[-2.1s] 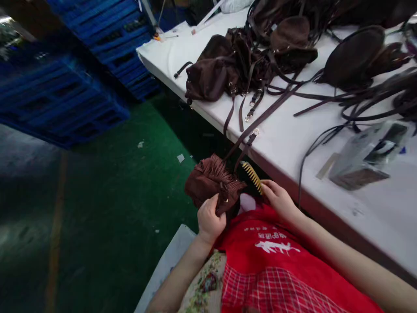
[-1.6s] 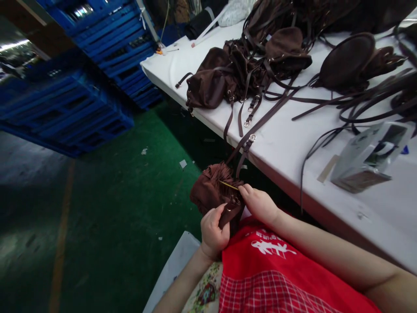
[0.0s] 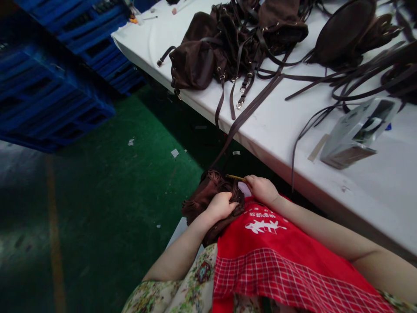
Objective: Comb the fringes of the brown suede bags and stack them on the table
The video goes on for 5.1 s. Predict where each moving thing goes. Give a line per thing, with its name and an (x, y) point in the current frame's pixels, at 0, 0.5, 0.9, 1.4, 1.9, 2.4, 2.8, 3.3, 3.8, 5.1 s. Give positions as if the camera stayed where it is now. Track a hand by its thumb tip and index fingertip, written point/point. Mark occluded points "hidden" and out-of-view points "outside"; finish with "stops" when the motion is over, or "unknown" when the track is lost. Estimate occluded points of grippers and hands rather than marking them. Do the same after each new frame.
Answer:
yellow wide-tooth comb: (237, 178) (247, 167) (232, 168) (231, 162) (219, 169) (234, 165) (237, 165) (242, 153) (246, 153) (242, 187)
brown suede fringed bag: (210, 200) (209, 201) (209, 199) (206, 200) (200, 210) (213, 208) (213, 207) (212, 207) (213, 207) (213, 198)
left hand: (238, 203)/(236, 203) (225, 196)/(228, 195) (223, 186)/(225, 192) (224, 188)/(225, 194) (234, 180)/(233, 185) (216, 157)/(228, 171) (214, 158)/(216, 161) (239, 178)/(246, 190) (241, 189)/(236, 198) (244, 195)/(244, 201)
right hand: (246, 183)/(246, 181) (245, 182)/(244, 174) (232, 185)/(229, 176) (227, 176)/(230, 177) (226, 194)/(229, 190) (231, 185)/(233, 190) (234, 183)/(236, 189) (238, 170)/(239, 175) (249, 161)/(250, 166) (251, 193)/(253, 197)

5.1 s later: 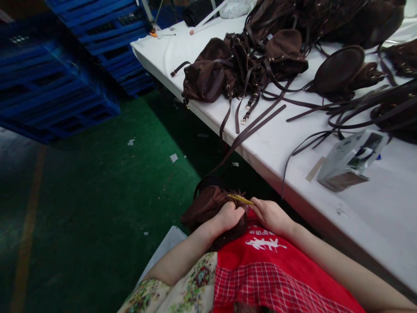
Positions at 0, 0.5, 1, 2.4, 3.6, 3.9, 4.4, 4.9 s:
yellow wide-tooth comb: (242, 200) (253, 200) (248, 202) (252, 191) (246, 203) (248, 200) (247, 207) (251, 199)
left hand: (244, 209)/(242, 214) (255, 214)/(254, 223) (251, 214)/(251, 218) (251, 217)/(247, 224) (251, 217)/(246, 223) (249, 217)/(245, 223) (246, 220)/(245, 221) (246, 216)/(246, 220)
right hand: (250, 207)/(252, 211) (255, 201)/(258, 205) (257, 210)/(258, 216) (259, 197)/(258, 207) (255, 208)/(254, 215) (255, 205)/(258, 210) (255, 214)/(258, 218) (259, 205)/(261, 209)

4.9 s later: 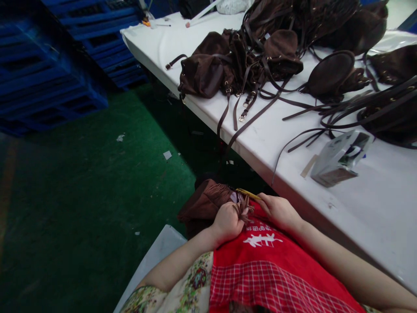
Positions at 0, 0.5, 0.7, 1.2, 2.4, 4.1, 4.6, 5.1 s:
yellow wide-tooth comb: (249, 195) (262, 182) (254, 182) (242, 192) (216, 193) (223, 188) (227, 182) (248, 175)
brown suede fringed bag: (207, 204) (208, 206) (209, 207) (208, 206) (203, 210) (214, 216) (212, 206) (216, 204)
left hand: (245, 212)/(245, 215) (247, 212)/(242, 222) (234, 197)/(236, 204) (236, 198)/(237, 207) (252, 230)/(250, 225) (230, 200)/(228, 204) (233, 192)/(234, 207) (240, 200)/(239, 212)
right hand: (257, 200)/(259, 205) (263, 188)/(265, 193) (262, 189)/(258, 194) (250, 199)/(251, 207) (228, 204)/(213, 190) (232, 193)/(235, 195) (235, 187)/(236, 186) (249, 179)/(250, 184)

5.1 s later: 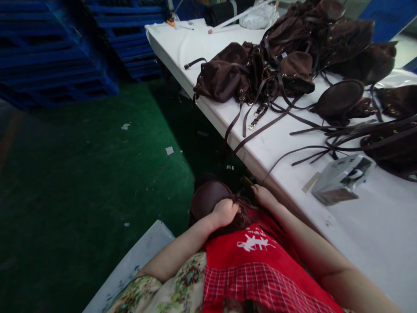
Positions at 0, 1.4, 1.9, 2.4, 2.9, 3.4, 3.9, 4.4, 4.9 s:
yellow wide-tooth comb: (249, 183) hidden (235, 196) (247, 183) (267, 178) (245, 169) (226, 182) (224, 186) (213, 208)
brown suede fringed bag: (216, 206) (217, 205) (216, 204) (216, 204) (192, 179) (207, 195) (212, 206) (208, 206) (199, 216)
left hand: (241, 206)/(238, 218) (245, 211)/(241, 220) (238, 207)/(237, 212) (236, 202)/(234, 217) (163, 156)/(171, 169) (170, 180)/(173, 187) (190, 193)/(187, 201) (190, 193)/(187, 205) (155, 185)/(152, 184)

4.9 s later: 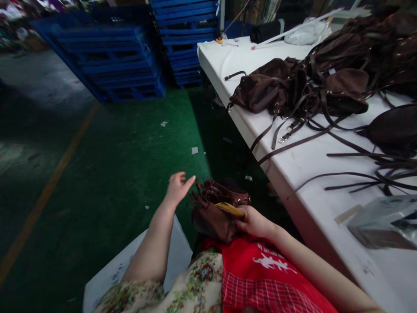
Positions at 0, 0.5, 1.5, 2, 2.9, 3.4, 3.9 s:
yellow wide-tooth comb: (231, 210) (242, 201) (267, 188) (258, 187) (242, 201) (238, 203) (267, 203)
brown suede fringed bag: (217, 213) (204, 227) (226, 238) (220, 233) (219, 235) (218, 241) (220, 239)
left hand: (187, 174)/(184, 173) (248, 201)/(244, 202) (264, 230)/(263, 232) (252, 211)/(249, 216) (248, 213)/(248, 217) (267, 230)/(256, 235) (260, 217)/(251, 227)
right hand: (235, 225)/(232, 225) (242, 228)/(242, 227) (270, 211)/(265, 206) (268, 196)/(263, 197) (254, 210)/(255, 213) (246, 219)/(247, 216) (271, 205)/(271, 213)

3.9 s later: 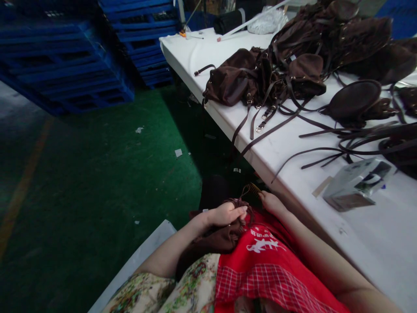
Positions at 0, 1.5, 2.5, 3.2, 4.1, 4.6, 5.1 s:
yellow wide-tooth comb: (255, 190) (237, 199) (254, 194) (240, 196) (226, 213) (214, 227) (233, 200)
brown suede fringed bag: (212, 237) (213, 235) (211, 234) (210, 234) (209, 232) (207, 233) (209, 229)
left hand: (248, 206)/(241, 218) (249, 216)/(249, 219) (242, 210)/(239, 218) (242, 210)/(240, 219) (206, 178)/(206, 186) (213, 178)/(205, 168) (230, 198)/(229, 204)
right hand: (259, 191)/(259, 198) (246, 209)/(245, 214) (258, 198)/(258, 204) (245, 201)/(246, 205) unknown

